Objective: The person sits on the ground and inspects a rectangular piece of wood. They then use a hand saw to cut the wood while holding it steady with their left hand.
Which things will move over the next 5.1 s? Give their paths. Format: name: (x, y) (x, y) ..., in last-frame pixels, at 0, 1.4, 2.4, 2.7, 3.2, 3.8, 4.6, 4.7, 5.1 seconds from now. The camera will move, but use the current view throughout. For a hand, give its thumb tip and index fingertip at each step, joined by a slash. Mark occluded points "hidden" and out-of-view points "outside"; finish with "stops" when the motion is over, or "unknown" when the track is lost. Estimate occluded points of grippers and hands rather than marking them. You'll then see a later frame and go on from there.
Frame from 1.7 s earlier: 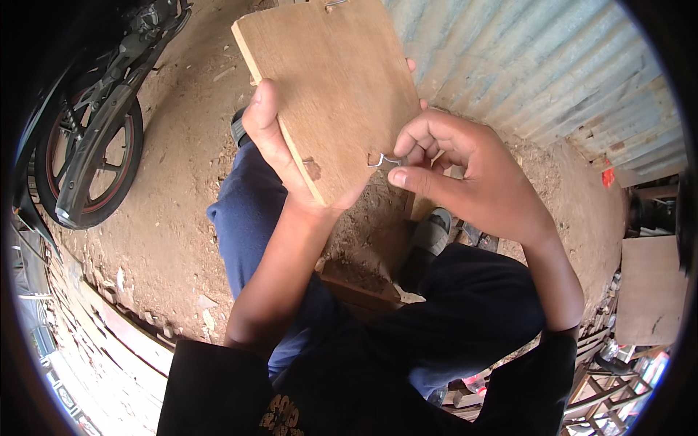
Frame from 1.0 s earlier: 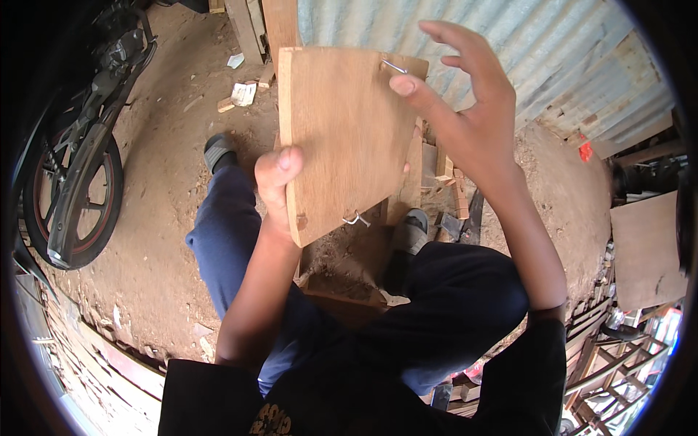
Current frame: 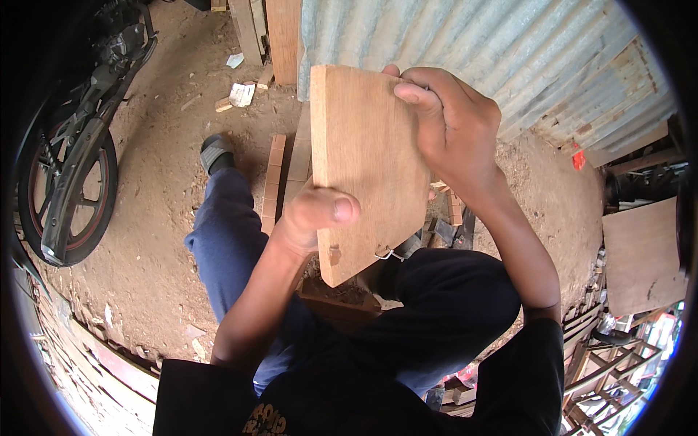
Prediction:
rectangular wooden board: (369, 166) (362, 159) (423, 146) (429, 145) (417, 140) (409, 152) (368, 162) (361, 169) (351, 162)
bent metal nail: (399, 78) (401, 106) hidden hidden hidden hidden hidden hidden (385, 96)
bent metal nail: (395, 255) (373, 232) hidden hidden hidden hidden hidden hidden (368, 232)
bent metal nail: (383, 256) (366, 235) hidden hidden hidden hidden hidden hidden (360, 236)
left hand: (349, 210)/(402, 130) (364, 175)/(391, 117) (424, 222)/(398, 79) (428, 221)/(400, 89) (423, 217)/(389, 81) (421, 213)/(374, 83) (390, 209)/(365, 77) (385, 207)/(365, 75) (364, 193)/(369, 99)
right hand: (384, 89)/(406, 89) (380, 171)/(424, 130) (439, 106)/(422, 113) (444, 100)/(426, 109) (434, 118)/(418, 116) (413, 129)/(419, 106) (401, 98)/(385, 128) (396, 100)/(386, 133) (394, 101)/(387, 117)

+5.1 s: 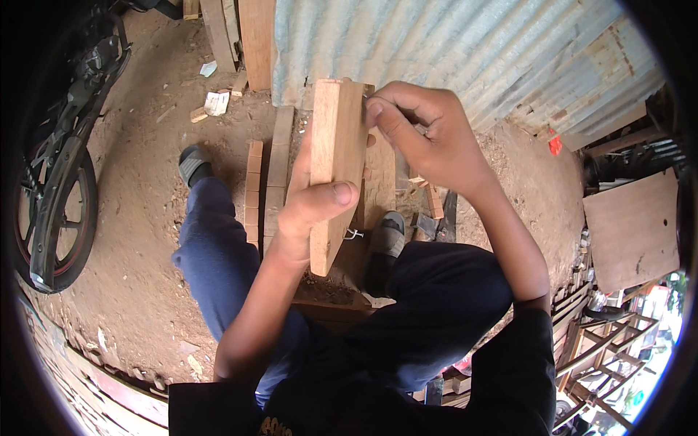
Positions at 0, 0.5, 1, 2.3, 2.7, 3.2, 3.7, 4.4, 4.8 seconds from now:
rectangular wooden board: (336, 166) (332, 165) (189, 145) (267, 148) (257, 146) (253, 148) (255, 151) (266, 150) (271, 153)
bent metal nail: (358, 233) (351, 226) (237, 197) (330, 200) (325, 193) (320, 185) (306, 182) hidden hidden
bent metal nail: (350, 238) (344, 231) (225, 200) (316, 205) hidden hidden hidden hidden hidden
left hand: (353, 196)/(349, 101) (355, 200)/(338, 102) (110, 159)/(186, 72) (207, 135)/(294, 94) (252, 148)/(264, 88) (226, 130)/(270, 90) (227, 125)/(257, 100) (251, 116)/(277, 107) (247, 105)/(283, 112)
right hand: (375, 103)/(368, 119) (374, 94)/(373, 108) (417, 127)/(422, 128) (327, 219)/(330, 195) (320, 202)/(321, 195) (310, 202)/(313, 187) (308, 196)/(304, 193) (313, 207)/(314, 198) (311, 199)/(312, 186)

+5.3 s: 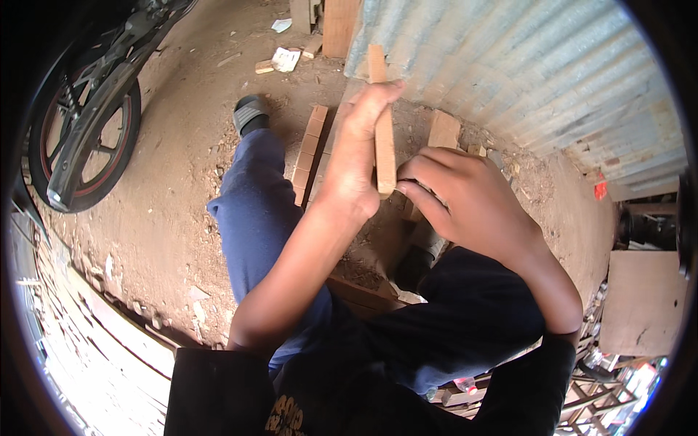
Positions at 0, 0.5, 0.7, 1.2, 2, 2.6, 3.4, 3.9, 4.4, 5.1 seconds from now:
rectangular wooden board: (383, 125) (391, 128) (392, 135) (411, 147) (392, 118) (401, 119) (411, 128) (425, 139) (417, 132) (416, 133)
left hand: (394, 78)/(395, 95) (405, 82)/(405, 98) (410, 86)/(417, 103) (430, 95)/(441, 114) (379, 76)/(371, 97) (394, 73)/(406, 94) (419, 78)/(418, 92) (441, 100)/(445, 103) (433, 96)/(438, 96) (431, 93)/(443, 94)
right hand: (408, 193)/(421, 188) (413, 191)/(424, 187) (414, 202)/(418, 196) (413, 215)/(428, 212) (416, 160)/(410, 156) (424, 170)/(428, 166) (430, 178)/(428, 172) (433, 206)/(427, 198) (433, 195)/(435, 188) (429, 196)/(433, 188)

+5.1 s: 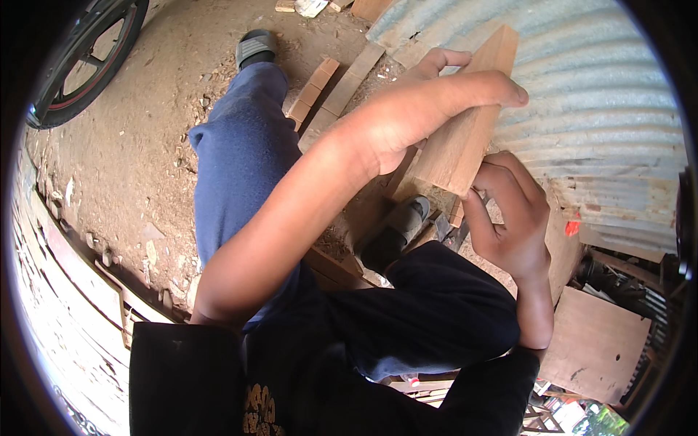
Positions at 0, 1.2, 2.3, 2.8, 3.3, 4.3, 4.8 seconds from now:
rectangular wooden board: (467, 118) (471, 130) (458, 124) (390, 77) (395, 71) (415, 62) (398, 57)
left hand: (505, 86)/(503, 91) (500, 108)/(499, 101) (510, 106)/(479, 94) (415, 3)/(437, 41) outside/(439, 20) outside (350, 3)/(423, 1)
right hand: (458, 185)/(467, 179) (446, 199)/(459, 197) (442, 193)/(457, 196) (513, 167)/(520, 176) (420, 166)/(433, 157) (448, 122)/(472, 78) (431, 99)/(439, 95)

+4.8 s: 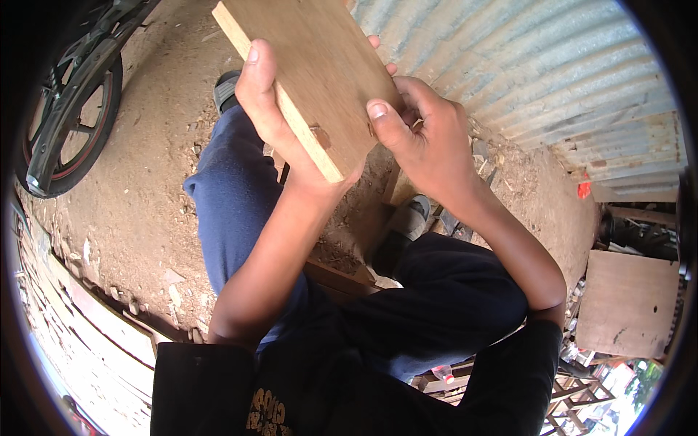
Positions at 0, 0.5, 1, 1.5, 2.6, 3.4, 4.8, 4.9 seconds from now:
rectangular wooden board: (322, 78) (315, 85) (309, 82) (313, 82) (321, 75) (336, 81) (357, 93) (368, 99)
left hand: (243, 60)/(329, 18) (247, 52)/(334, 13) (238, 56)/(324, 14) (192, 131)/(336, 1) (389, 104)/outside (303, 33)/(351, 23) (335, 30)/(377, 63) (346, 28)/(383, 64)
right hand: (367, 105)/(384, 97) (380, 108)/(390, 98) (377, 102)/(380, 96) (356, 239)/(405, 140) (338, 204)/(367, 153) (385, 149)/(391, 145) (380, 153)/(380, 156) (382, 153)/(382, 158)

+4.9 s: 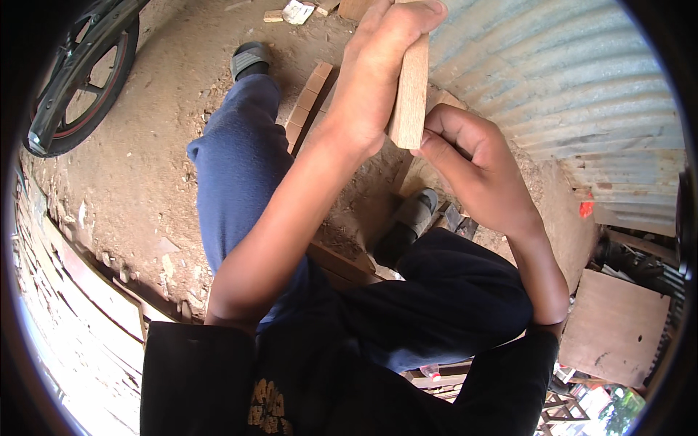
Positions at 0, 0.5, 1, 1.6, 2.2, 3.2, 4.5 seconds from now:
rectangular wooden board: (411, 82) (408, 79) (412, 83) (398, 82) (344, 56) (393, 146) (424, 162)
left hand: (403, 7)/(429, 50) (409, 4)/(432, 55) outside/(428, 50) outside/(422, 28) outside/(375, 1) (384, 167)/(408, 127) (435, 166)/(451, 139)
right hand: (417, 137)/(415, 143) (423, 143)/(423, 153) (429, 141)/(430, 149) (431, 142)/(435, 149) (487, 146)/(491, 150) (428, 259)/(439, 249) (425, 264)/(434, 254)

